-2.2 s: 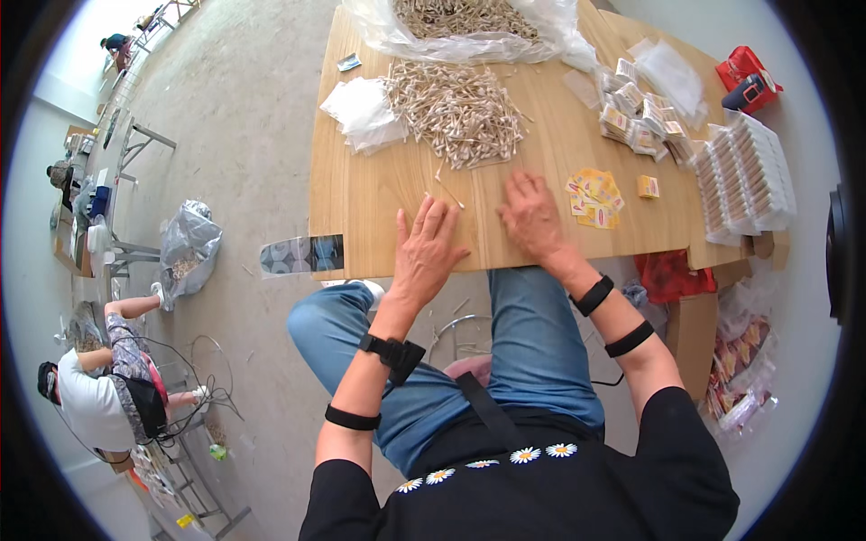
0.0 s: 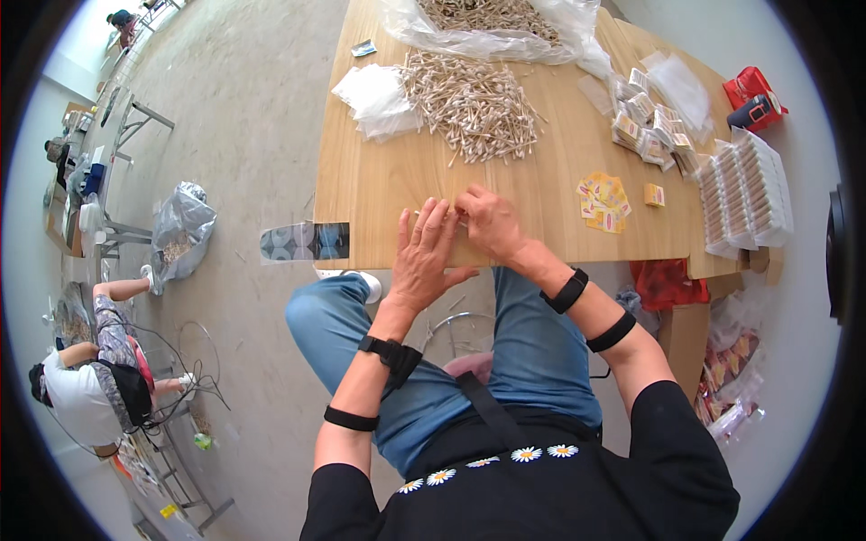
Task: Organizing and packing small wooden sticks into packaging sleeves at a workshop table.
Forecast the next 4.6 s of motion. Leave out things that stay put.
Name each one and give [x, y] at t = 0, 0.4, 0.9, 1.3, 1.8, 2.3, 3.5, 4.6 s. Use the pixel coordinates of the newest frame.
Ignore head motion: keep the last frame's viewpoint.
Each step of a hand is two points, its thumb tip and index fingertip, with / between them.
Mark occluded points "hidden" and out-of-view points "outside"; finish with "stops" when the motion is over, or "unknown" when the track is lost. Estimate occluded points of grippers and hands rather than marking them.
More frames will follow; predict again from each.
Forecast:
right hand: [461, 214]/[461, 210] [467, 163]/[470, 157] [507, 178]/[503, 180] [495, 195]/[497, 194] [496, 181]/[496, 179] [501, 161]/[500, 160] [467, 191]/[466, 186] [503, 162]/[500, 163]

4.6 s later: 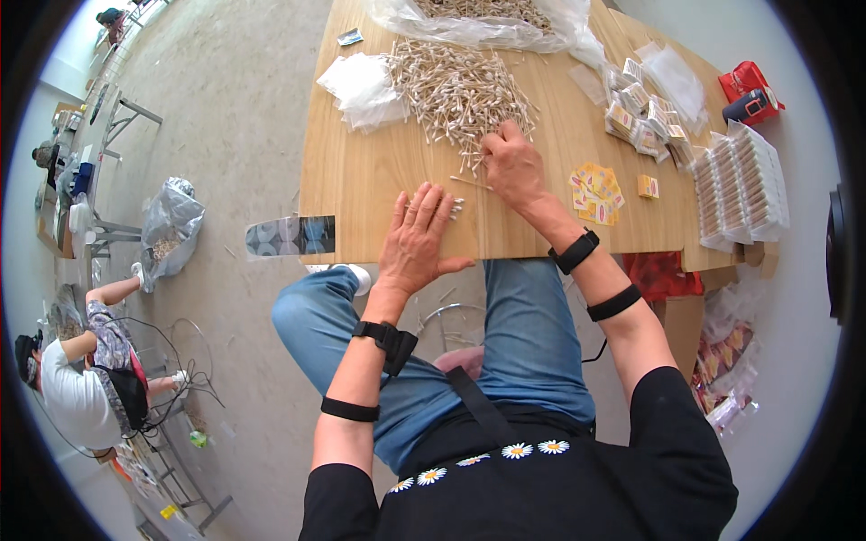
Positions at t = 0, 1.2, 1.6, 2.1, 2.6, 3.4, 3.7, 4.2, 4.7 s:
right hand: [493, 152]/[490, 153] [489, 175]/[485, 175] [484, 185]/[478, 182] [472, 164]/[476, 161] [488, 169]/[488, 169] [467, 184]/[470, 179] [463, 183]/[466, 179] [471, 175]/[472, 173] [472, 177]/[473, 174]

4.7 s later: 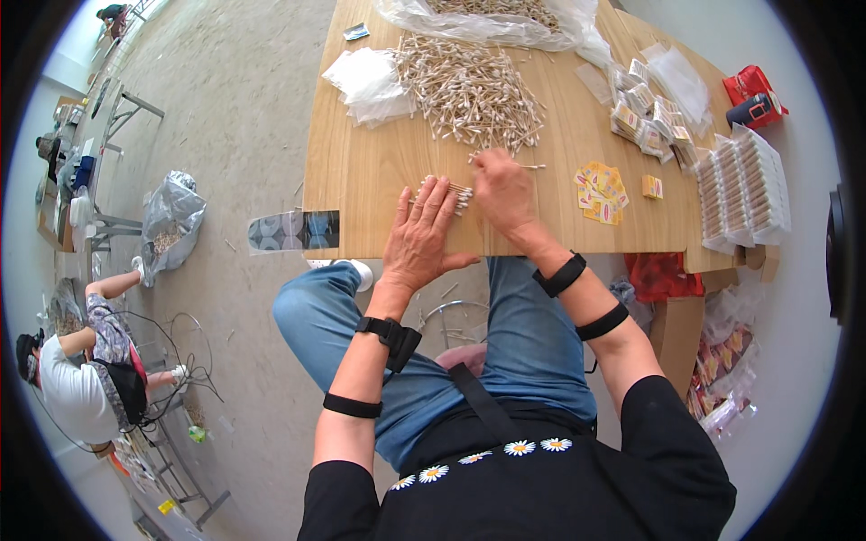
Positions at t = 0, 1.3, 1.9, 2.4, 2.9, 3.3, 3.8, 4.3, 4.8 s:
row of wooden cotton swabs: hidden [446, 199] [444, 199] [445, 200] [443, 200] [440, 200] [426, 207] [409, 211] [393, 214]
right hand: [477, 173]/[477, 171] [466, 175]/[466, 174] [489, 163]/[488, 161] [491, 161]/[487, 157] [460, 179]/[459, 178] [463, 186]/[458, 181] [470, 262]/[473, 186] [422, 252]/[412, 198] [415, 267]/[412, 198]

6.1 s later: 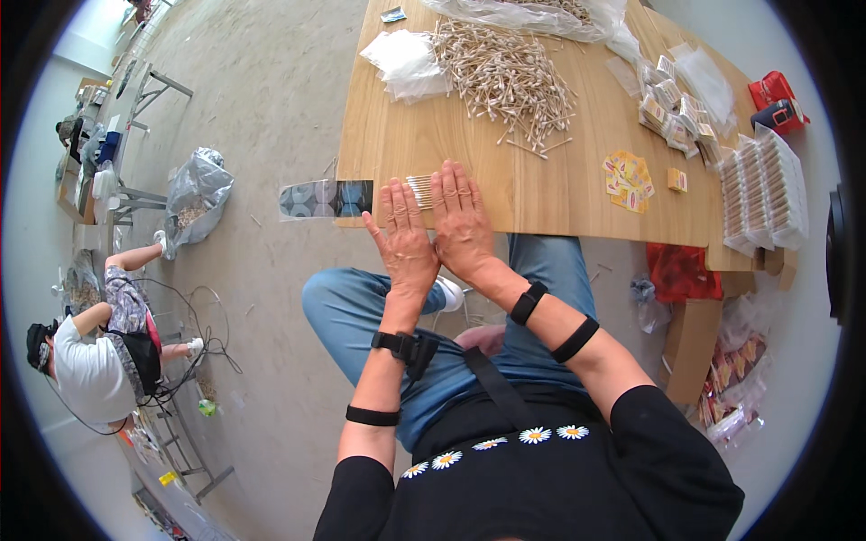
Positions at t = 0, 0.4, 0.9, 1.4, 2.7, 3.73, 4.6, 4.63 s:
row of wooden cotton swabs: [422, 192] [418, 192] [429, 192] hidden [423, 188] [440, 189] stops
yellow label card: hidden hidden hidden hidden [623, 198] [461, 186] [449, 188] [450, 188]
left hand: [430, 238]/[402, 186] [416, 232]/[396, 174] [424, 225]/[413, 173] [423, 226]/[418, 178] [419, 239]/[413, 178] [427, 229]/[424, 176] [434, 220]/[435, 178] [434, 220]/[435, 179]
right hand: [440, 222]/[440, 173] [438, 223]/[438, 175] [436, 216]/[442, 172] [440, 214]/[445, 172] [620, 203]/[627, 192] [463, 177]/[470, 182] [450, 181]/[457, 189] [449, 182]/[457, 189]

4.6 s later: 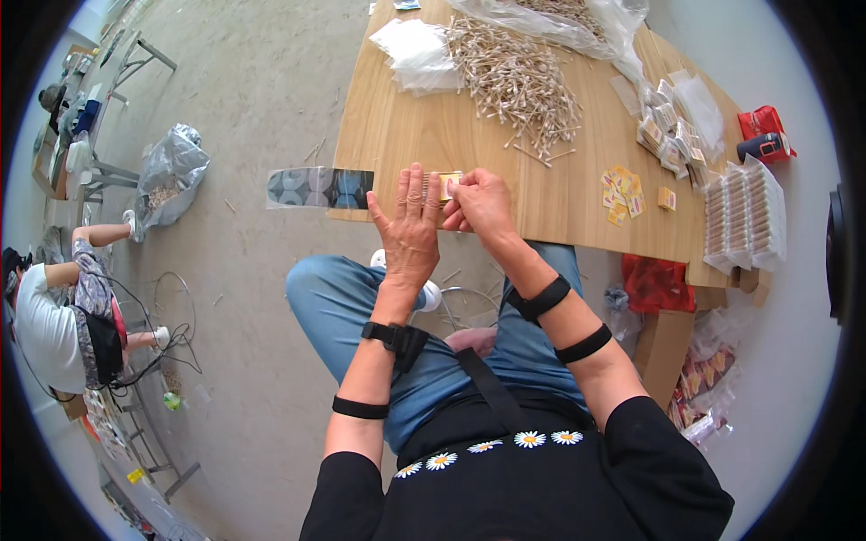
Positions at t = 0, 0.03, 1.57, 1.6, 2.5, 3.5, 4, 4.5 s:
row of wooden cotton swabs: [437, 188] [438, 188] [431, 190] [430, 190] hidden [440, 191] [437, 192] [400, 193]
yellow label card: [448, 187] [449, 187] [433, 188] [433, 187] hidden [439, 191] [436, 191] [398, 191]
clear plastic sleeve: [296, 187] [296, 187] [296, 187] [296, 187] [296, 187] [296, 187] [323, 193] [323, 194]
left hand: [427, 218]/[435, 175] [427, 218]/[435, 175] [427, 221]/[437, 176] [428, 221]/[437, 176] [426, 217]/[432, 176] [350, 203]/[324, 182] [329, 192]/[325, 191] [324, 194]/[321, 188]
right hand: [450, 180]/[455, 189] [449, 180]/[455, 188] [441, 243]/[444, 173] [441, 242]/[444, 173] [437, 232]/[442, 171] [443, 239]/[449, 171] [439, 243]/[446, 171] [405, 239]/[408, 171]

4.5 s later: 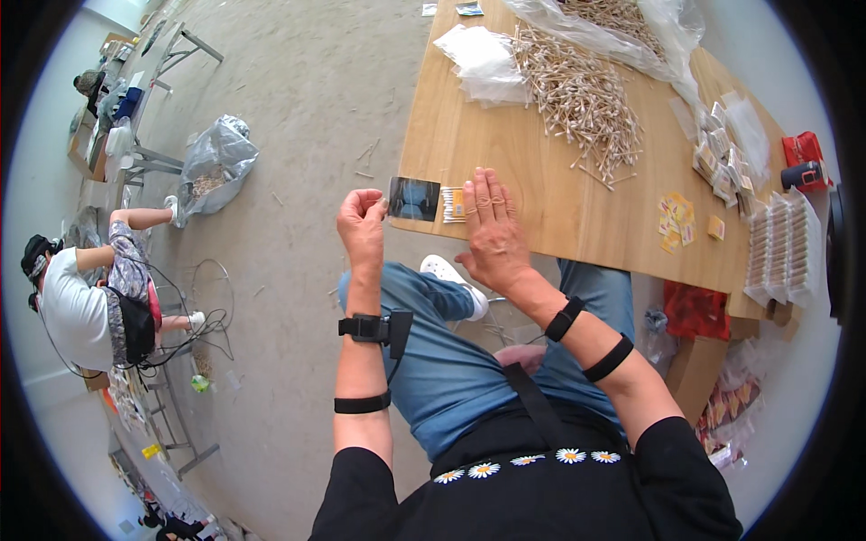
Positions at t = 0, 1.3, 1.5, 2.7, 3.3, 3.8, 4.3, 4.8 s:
row of wooden cotton swabs: [461, 204] [396, 192] [396, 192] [392, 195] [390, 195] stops
yellow label card: [460, 203] [397, 192] [398, 192] [390, 194] stops
clear plastic sleeve: [383, 200] [355, 192] [355, 192] [354, 192] [358, 193] stops
left hand: [382, 200]/[380, 193] [378, 193]/[380, 188] [379, 193]/[382, 187] [378, 195]/[375, 190] [349, 187]/[365, 197] [368, 175]/[370, 180] stops
right hand: [463, 251]/[472, 184] [412, 212]/[410, 171] [409, 210]/[408, 171] [399, 213]/[399, 172] [397, 231]/[401, 172] [396, 223]/[400, 174] stops

